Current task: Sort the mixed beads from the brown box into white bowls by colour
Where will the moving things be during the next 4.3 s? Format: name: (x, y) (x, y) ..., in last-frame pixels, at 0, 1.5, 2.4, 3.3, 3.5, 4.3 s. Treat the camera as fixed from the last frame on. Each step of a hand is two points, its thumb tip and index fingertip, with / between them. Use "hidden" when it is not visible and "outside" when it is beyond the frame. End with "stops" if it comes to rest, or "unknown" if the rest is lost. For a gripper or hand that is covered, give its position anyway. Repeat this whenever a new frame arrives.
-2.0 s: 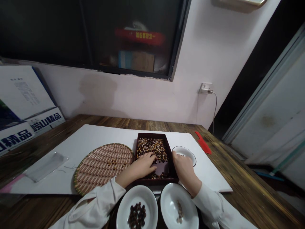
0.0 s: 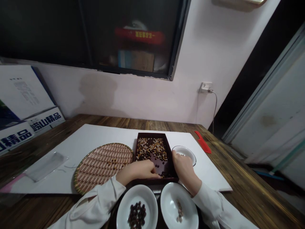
left hand: (160, 178)/(152, 182) (154, 159)/(158, 150) (153, 159)/(157, 154) (159, 150)/(157, 157) (158, 149)/(154, 159) (159, 156)/(151, 166)

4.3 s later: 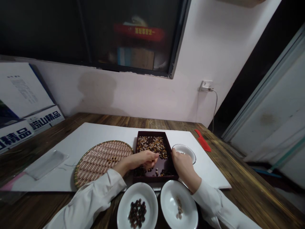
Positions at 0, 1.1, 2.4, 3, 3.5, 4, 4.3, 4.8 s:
small handful of dark brown beads: hidden hidden hidden hidden (150, 167) (150, 165) (149, 164) (150, 158)
left hand: (159, 154)/(151, 164) (159, 165)/(149, 175) (152, 186)/(151, 177) (158, 162)/(155, 175) (159, 149)/(157, 173) (161, 154)/(161, 171) (163, 159)/(161, 166) (158, 153)/(159, 153)

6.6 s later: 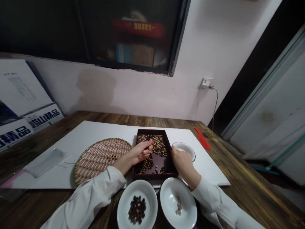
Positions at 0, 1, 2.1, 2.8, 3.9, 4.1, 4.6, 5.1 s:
light beige bead: (152, 143) (155, 144) (165, 174) (166, 183) (172, 198) hidden hidden hidden
left hand: (153, 141)/(151, 145) (155, 141)/(155, 146) (165, 175)/(165, 175) (167, 183)/(170, 183) (168, 184)/(171, 182) (168, 180)/(171, 182) (163, 149)/(168, 161) (155, 144)/(160, 149)

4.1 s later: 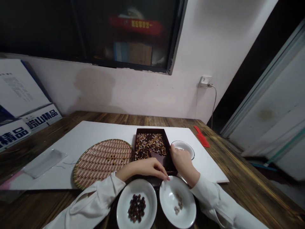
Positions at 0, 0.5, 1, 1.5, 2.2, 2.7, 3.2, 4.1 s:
left hand: (167, 178)/(170, 180) (162, 147)/(167, 160) (154, 143)/(159, 148) (153, 145)/(156, 143) (154, 146)/(156, 143) (155, 149)/(156, 143) (156, 151)/(157, 143) (154, 147)/(157, 142)

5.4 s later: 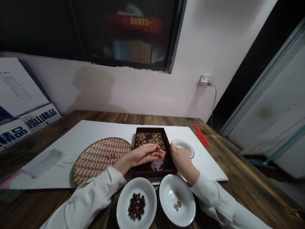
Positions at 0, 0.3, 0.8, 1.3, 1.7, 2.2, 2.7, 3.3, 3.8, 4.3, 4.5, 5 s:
small handful of dark brown beads: (150, 155) (150, 161) (147, 174) (147, 177) (146, 178) hidden hidden hidden hidden hidden hidden hidden
left hand: (158, 146)/(160, 149) (160, 153)/(160, 159) (157, 169)/(157, 177) (155, 172)/(155, 181) (155, 173)/(156, 181) (154, 173)/(156, 182) (156, 168)/(155, 181) (159, 162)/(148, 172) (161, 154)/(151, 164) (163, 154)/(160, 162) (162, 153)/(158, 161) (161, 153)/(157, 159)
right hand: (172, 150)/(173, 150) (172, 149)/(173, 150) (173, 150)/(173, 150) (173, 150)/(173, 150) (172, 150)/(173, 150) (172, 149)/(173, 150) (172, 149)/(172, 150) (173, 150)/(172, 151) (173, 150)/(172, 151) (167, 151)/(166, 152) (162, 152)/(161, 152) (158, 155)/(156, 152)

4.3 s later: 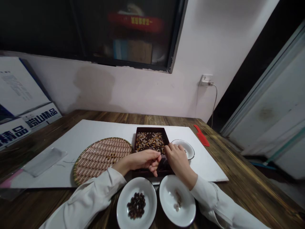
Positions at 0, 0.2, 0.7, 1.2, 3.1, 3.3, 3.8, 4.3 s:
left hand: (163, 154)/(160, 162) (163, 153)/(159, 161) (162, 153)/(157, 159) (162, 151)/(157, 160) (160, 163)/(162, 169) (161, 163)/(160, 171) stops
right hand: (168, 151)/(167, 152) (163, 152)/(161, 152) (159, 155)/(156, 152) (160, 153)/(159, 149) (165, 151)/(164, 152) (169, 150)/(168, 151) (174, 153)/(171, 151) (174, 154)/(170, 151)

